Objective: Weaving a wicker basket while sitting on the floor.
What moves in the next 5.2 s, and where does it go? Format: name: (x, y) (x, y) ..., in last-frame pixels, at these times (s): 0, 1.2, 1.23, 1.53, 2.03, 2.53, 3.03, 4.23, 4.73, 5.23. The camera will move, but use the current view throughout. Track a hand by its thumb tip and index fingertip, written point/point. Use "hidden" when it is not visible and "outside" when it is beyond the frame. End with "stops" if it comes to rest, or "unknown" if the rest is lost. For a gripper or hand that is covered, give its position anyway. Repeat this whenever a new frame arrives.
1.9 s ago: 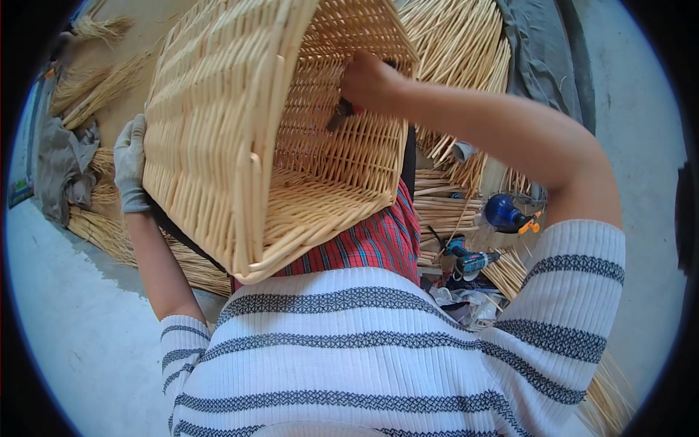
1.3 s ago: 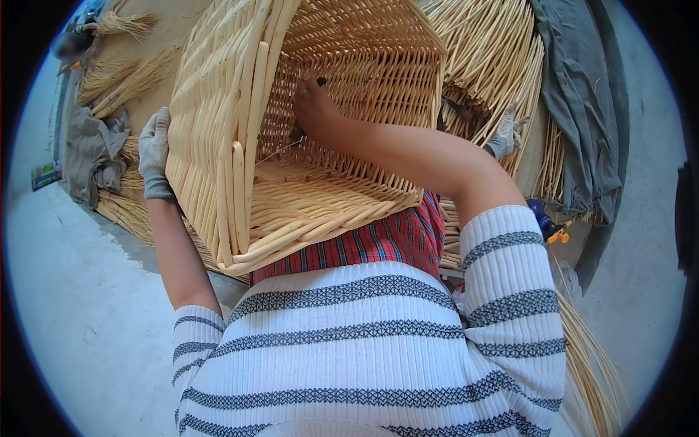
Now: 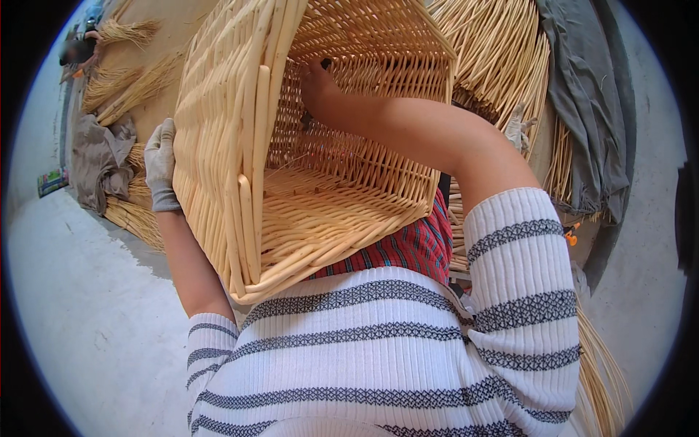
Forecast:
wicker basket: (311, 131) (309, 123) (309, 124) (312, 112) (312, 117) (312, 114) (311, 113) (307, 153) (304, 154) (297, 159)
red-handled pruning shears: (309, 113) (306, 120) (306, 122) (314, 117) (314, 96) (315, 87) (322, 82) (295, 151) (290, 157) (290, 140)
right hand: (324, 108)/(316, 93) (317, 134)/(328, 109) (316, 134)/(327, 110) (323, 115)/(329, 108) (325, 90)/(323, 75) (321, 91)/(333, 82) (322, 98)/(332, 59) (298, 163)/(322, 142) (281, 170)/(310, 152) (289, 162)/(321, 139)

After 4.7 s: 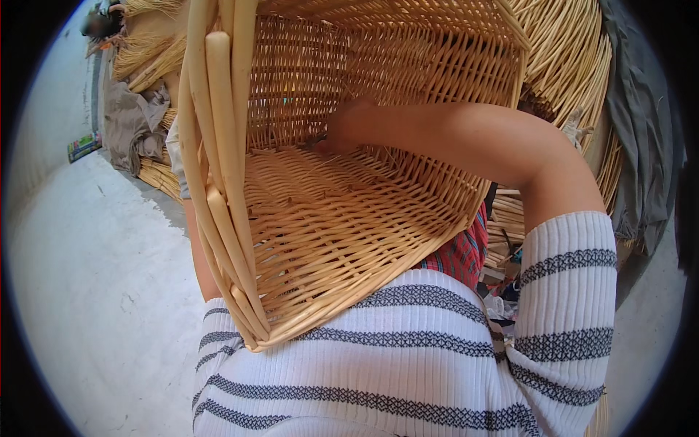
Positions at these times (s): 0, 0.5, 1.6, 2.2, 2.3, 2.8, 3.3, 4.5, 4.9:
wicker basket: (339, 137) (330, 141) (317, 148) (319, 149) (317, 154) (323, 146) (338, 142) hidden (344, 147)
red-handled pruning shears: (323, 138) (323, 120) (281, 131) (277, 133) (274, 142) (280, 123) (295, 169) (316, 185) (368, 165)
left hand: (184, 112)/(197, 113) (180, 115)/(197, 111) (185, 120)/(198, 116) (199, 113)/(212, 112) (201, 116)/(213, 114) (204, 116)/(216, 116) (192, 118)/(205, 118) unknown
right hand: (313, 153)/(346, 132) (321, 144)/(358, 119) (285, 151)/(305, 121) (279, 149)/(303, 126) (270, 160)/(302, 140) (277, 145)/(304, 120) (307, 193)/(316, 149) (309, 202)/(343, 178) (362, 187)/(396, 162)

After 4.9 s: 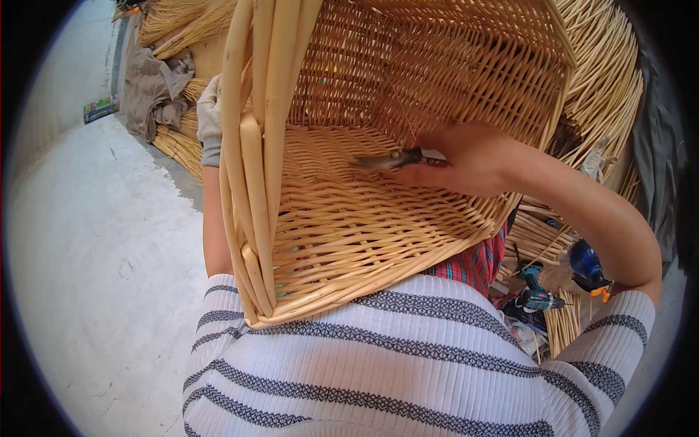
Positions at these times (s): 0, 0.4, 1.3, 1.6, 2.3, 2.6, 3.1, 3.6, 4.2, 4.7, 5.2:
wicker basket: (377, 137) (384, 136) (385, 143) (389, 144) (392, 142) (390, 142) (395, 71) (446, 42) (421, 72) (398, 109) (398, 126)
red-handled pruning shears: (406, 158) (435, 157) (436, 174) (434, 169) (455, 166) (460, 162) (552, 149) (642, 123) (542, 196) (483, 156) (442, 168)
left hand: (228, 78)/(241, 78) (232, 73)/(242, 72) (231, 71)/(244, 69) (232, 70)/(245, 67) (232, 68)/(247, 64) (234, 70)/(247, 66) (247, 65)/(259, 69) (228, 28)/(275, 7) (264, 29)/(278, 38) (246, 51)/(259, 44) (249, 49)/(265, 43)
right hand: (400, 179)/(432, 160) (429, 181)/(461, 151) (431, 191)/(474, 178) (430, 188)/(472, 176) (452, 183)/(497, 171) (464, 182)/(492, 157) (571, 129)/(540, 133) unknown

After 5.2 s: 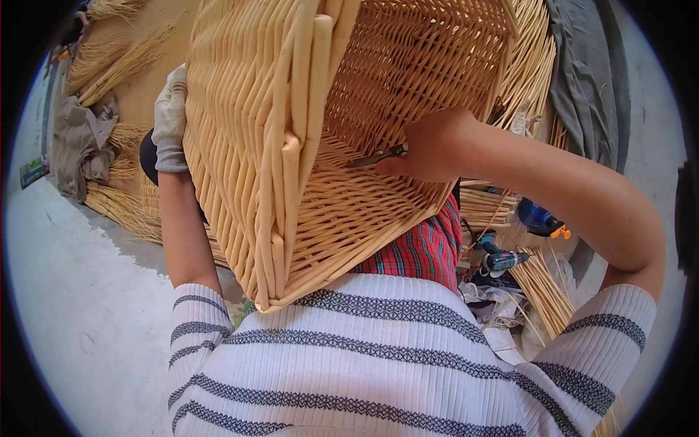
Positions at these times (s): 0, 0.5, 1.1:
red-handled pruning shears: (391, 154) (391, 134) (358, 118)
right hand: (382, 173)/(437, 157) (393, 156)/(433, 132) (365, 142)/(387, 101)

